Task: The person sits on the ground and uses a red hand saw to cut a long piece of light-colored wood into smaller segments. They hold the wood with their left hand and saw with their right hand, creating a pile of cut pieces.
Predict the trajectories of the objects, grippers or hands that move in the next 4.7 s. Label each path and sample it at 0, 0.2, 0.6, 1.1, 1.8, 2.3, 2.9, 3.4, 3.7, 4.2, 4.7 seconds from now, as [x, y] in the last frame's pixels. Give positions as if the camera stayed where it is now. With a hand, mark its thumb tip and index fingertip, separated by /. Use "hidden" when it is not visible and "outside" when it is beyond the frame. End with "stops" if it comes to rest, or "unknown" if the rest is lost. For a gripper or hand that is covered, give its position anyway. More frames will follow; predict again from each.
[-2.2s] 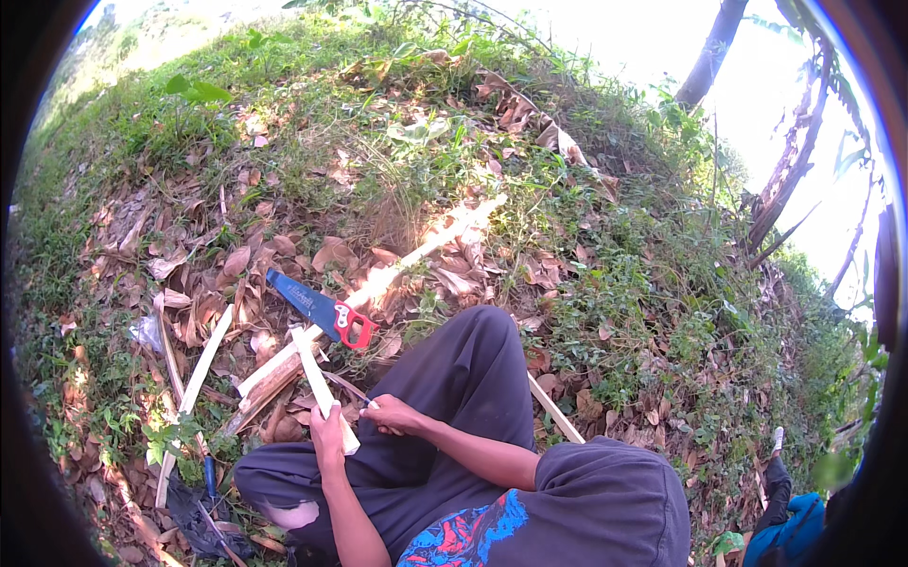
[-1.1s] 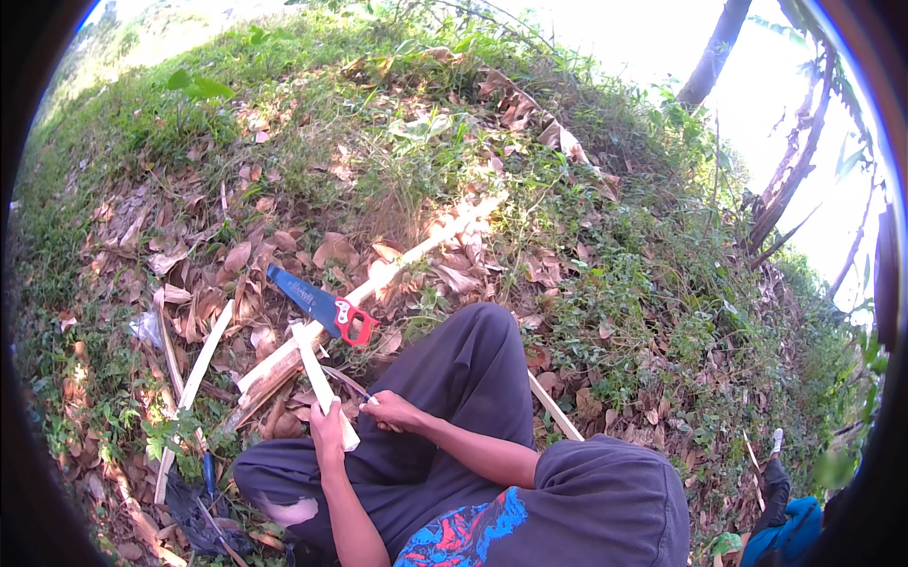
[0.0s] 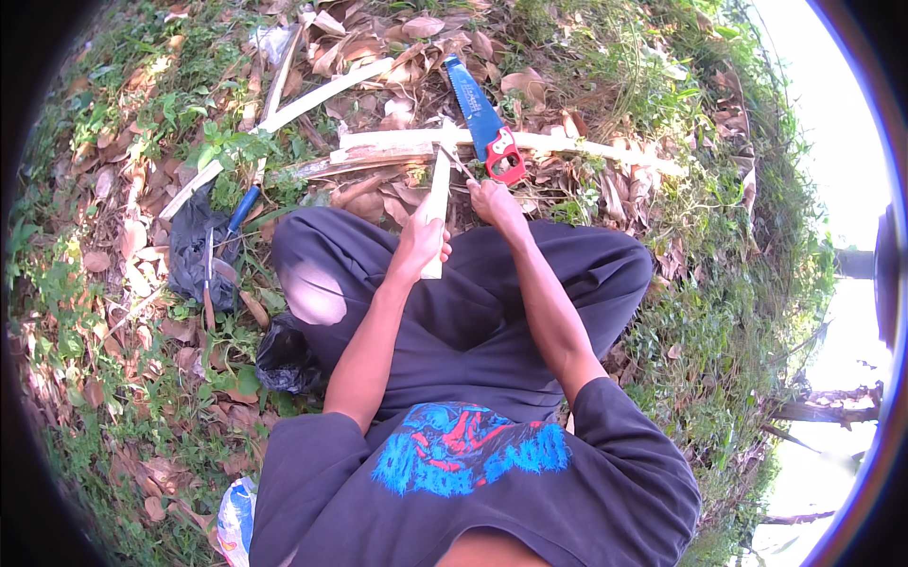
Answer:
short pale wood strip: [440, 196] [430, 197] [422, 187] [429, 186] [429, 183] [441, 177] [435, 191] [433, 192] [453, 185] [449, 187] [457, 191]
curved knife with wooden handle: [467, 174] [457, 207] [450, 203] [454, 193] [460, 192] [491, 182] [460, 205] [341, 216] [235, 275] [355, 180] [403, 172]
left hand: [438, 221]/[434, 194] [431, 221]/[426, 195] [426, 212]/[411, 187] [436, 212]/[435, 207] [437, 208]/[429, 189] [448, 200]/[445, 189] [431, 201]/[441, 218] [343, 234]/[360, 230] [239, 285]/[247, 273] [359, 192]/[357, 191] [406, 174]/[395, 183]
right hand: [475, 192]/[474, 184] [474, 224]/[465, 208] [453, 214]/[464, 218] [461, 212]/[462, 201] [457, 196]/[474, 212] [483, 193]/[488, 187] [469, 201]/[450, 217] [450, 202]/[439, 213] [449, 222]/[449, 225] [454, 216]/[448, 228] [460, 216]/[454, 223]

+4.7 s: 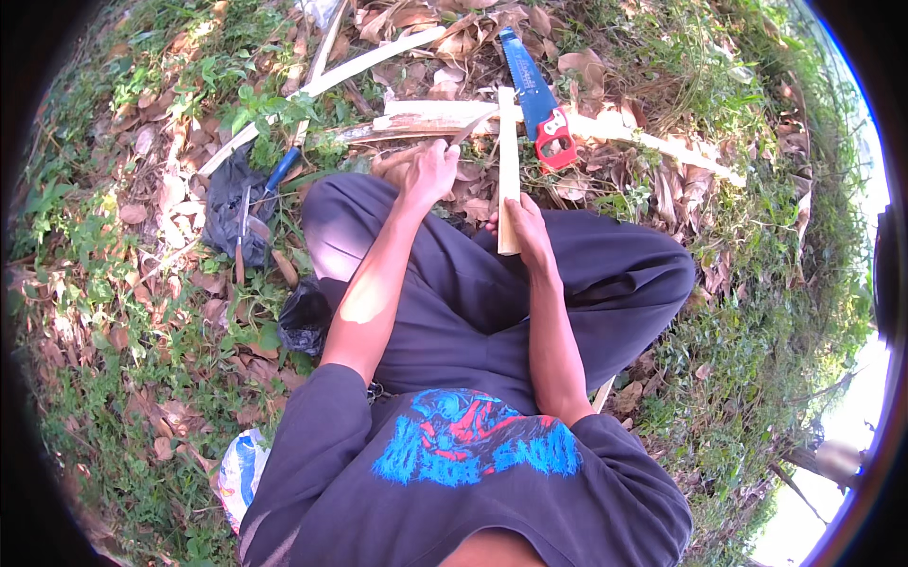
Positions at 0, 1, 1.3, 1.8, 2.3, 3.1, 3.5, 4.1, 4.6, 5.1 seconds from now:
short pale wood strip: [508, 170] [505, 175] [534, 195] [532, 188] [530, 188] [526, 189] [511, 198] [500, 204] stops
curved knife with wooden handle: [454, 143] [463, 129] [399, 65] [275, 173] [234, 263] [225, 239] stops
blue-handled chisel: [277, 177] [277, 177] [277, 177] [277, 177] [277, 177] [281, 173] [286, 174] [205, 193] [448, 172] [489, 199]
left hand: [456, 146]/[444, 154] [472, 129]/[455, 123] [402, 68]/[389, 89] [278, 183]/[267, 185] [244, 269]/[237, 271] [291, 180]/[276, 173] [291, 176]/[279, 174] [191, 195]/[186, 188] [473, 176]/[453, 159] [502, 204]/[491, 187]
right hand: [507, 196]/[501, 202] [504, 192]/[498, 216] [542, 217]/[527, 241] [539, 217]/[526, 233] unknown

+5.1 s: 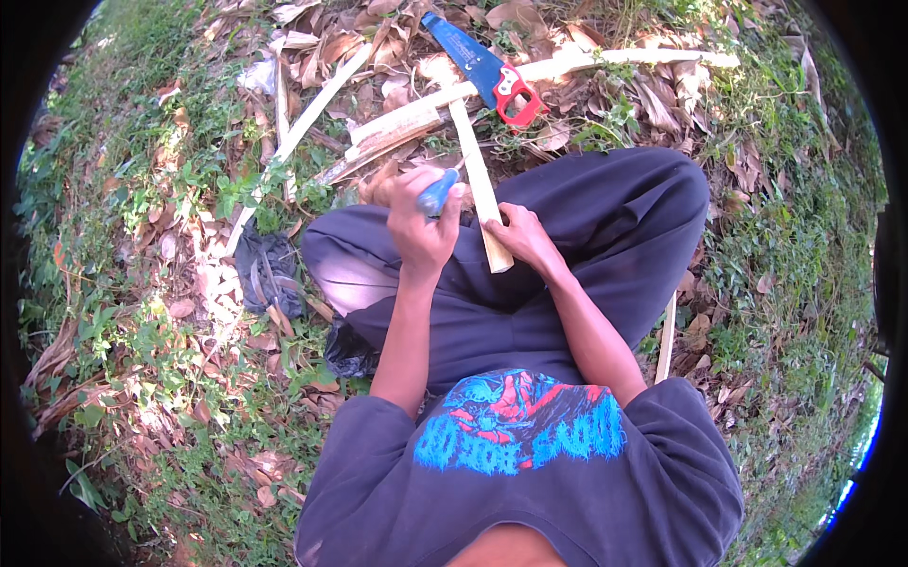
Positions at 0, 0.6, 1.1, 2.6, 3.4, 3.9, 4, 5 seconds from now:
short pale wood strip: [480, 184] [482, 183] [479, 183] [475, 151] [469, 149] [437, 151] [436, 146] [419, 147]
blue-handled chisel: [441, 189] [467, 201] [525, 189] [510, 155] [529, 181] [526, 185] [529, 180] [495, 178]
left hand: [458, 187]/[438, 177] [487, 220]/[469, 209] [512, 251]/[503, 230] [477, 165]/[495, 170] [468, 163]/[489, 166] [442, 160]/[465, 163] [442, 159]/[465, 160] [305, 299]/[305, 309]
right hand: [487, 220]/[496, 218] [505, 212]/[497, 239] [530, 197]/[518, 201] [532, 184]/[520, 162] [526, 188]/[535, 201] [528, 179]/[522, 195] [531, 177]/[525, 193] [490, 180]/[489, 183]

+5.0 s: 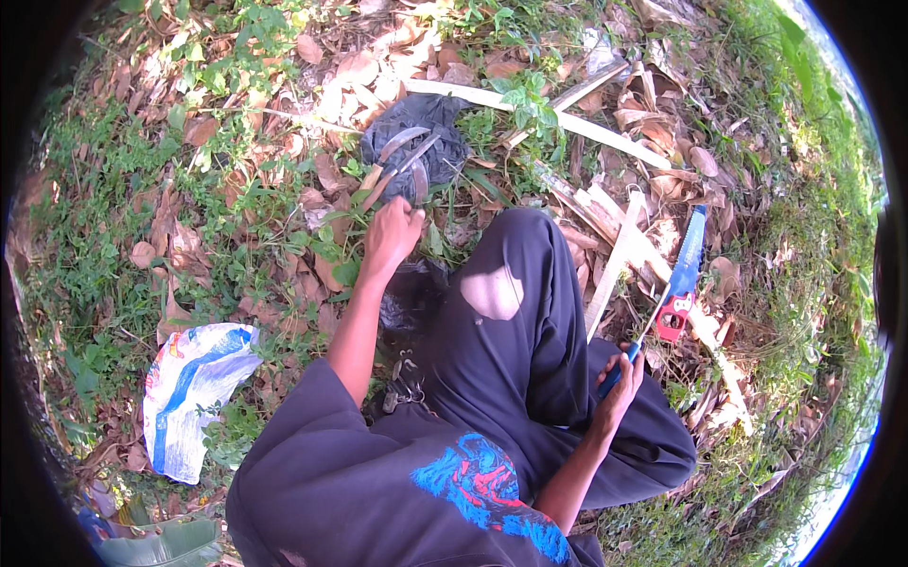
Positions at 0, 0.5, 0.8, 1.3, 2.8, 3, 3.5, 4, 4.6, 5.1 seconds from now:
short pale wood strip: [614, 266] [614, 266] [614, 266] [614, 266] [603, 263] [602, 264] [610, 274] [608, 277] [612, 294] [615, 298]
blue-handled chisel: [631, 352] [482, 151] [430, 159] [447, 162] [460, 165] stops
curved knife with thick wooden handle: [421, 203] [426, 201] [412, 217] [412, 203] [663, 359] [656, 364] [651, 364] [638, 354] [634, 320] [629, 323]
left hand: [426, 210]/[411, 212] [443, 228]/[422, 212] [438, 244]/[417, 219] [409, 214]/[396, 215] [606, 285]/[591, 248] [602, 284]/[596, 259] [617, 282]/[603, 278] [607, 268]/[603, 283] [612, 280]/[610, 300] [614, 286]/[612, 305]
right hand: [629, 350]/[623, 346] [480, 157]/[484, 172] [429, 170]/[439, 169] [454, 168]/[456, 172] [647, 379]/[644, 366] [633, 378]/[640, 366] [629, 377]/[632, 370] [628, 361]/[627, 363] [635, 325]/[625, 334] [630, 324]/[621, 338]

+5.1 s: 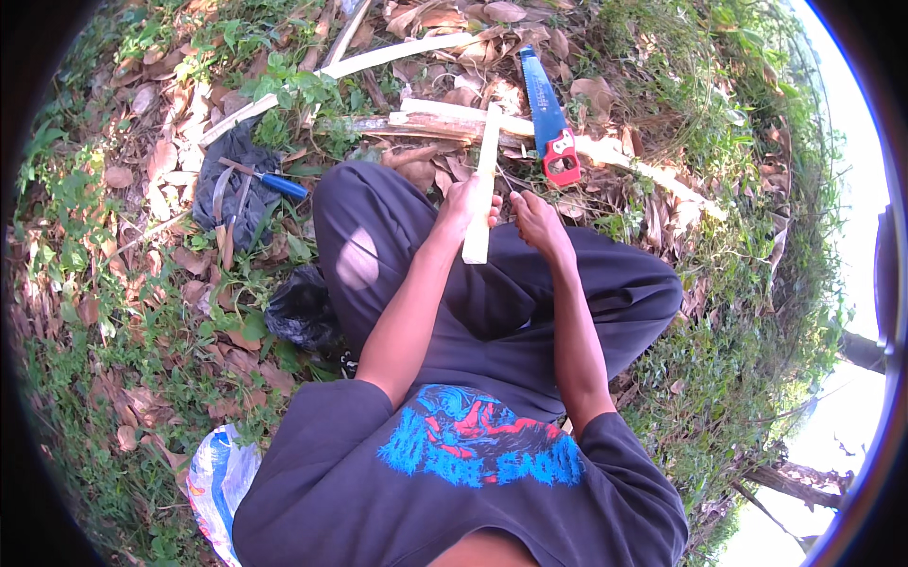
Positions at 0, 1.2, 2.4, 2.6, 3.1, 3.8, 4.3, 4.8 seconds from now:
short pale wood strip: [484, 181] [482, 179] [463, 158] [463, 161] [466, 170] [478, 192] stops
curved knife with thick wooden handle: [515, 193] [506, 175] [488, 165] [492, 168] [485, 169] [509, 188] [507, 174] [507, 194]
left hand: [474, 172]/[488, 189] [474, 171]/[489, 187] [487, 142]/[489, 160] [490, 139]/[491, 158] [491, 151]/[491, 171] [468, 179]/[474, 197] stops
right hand: [515, 194]/[519, 211] [505, 177]/[513, 191] [485, 180]/[485, 182] [480, 181]/[481, 181] [476, 179]/[479, 179] [506, 186]/[503, 206] [502, 174]/[501, 189] [504, 191]/[505, 223]

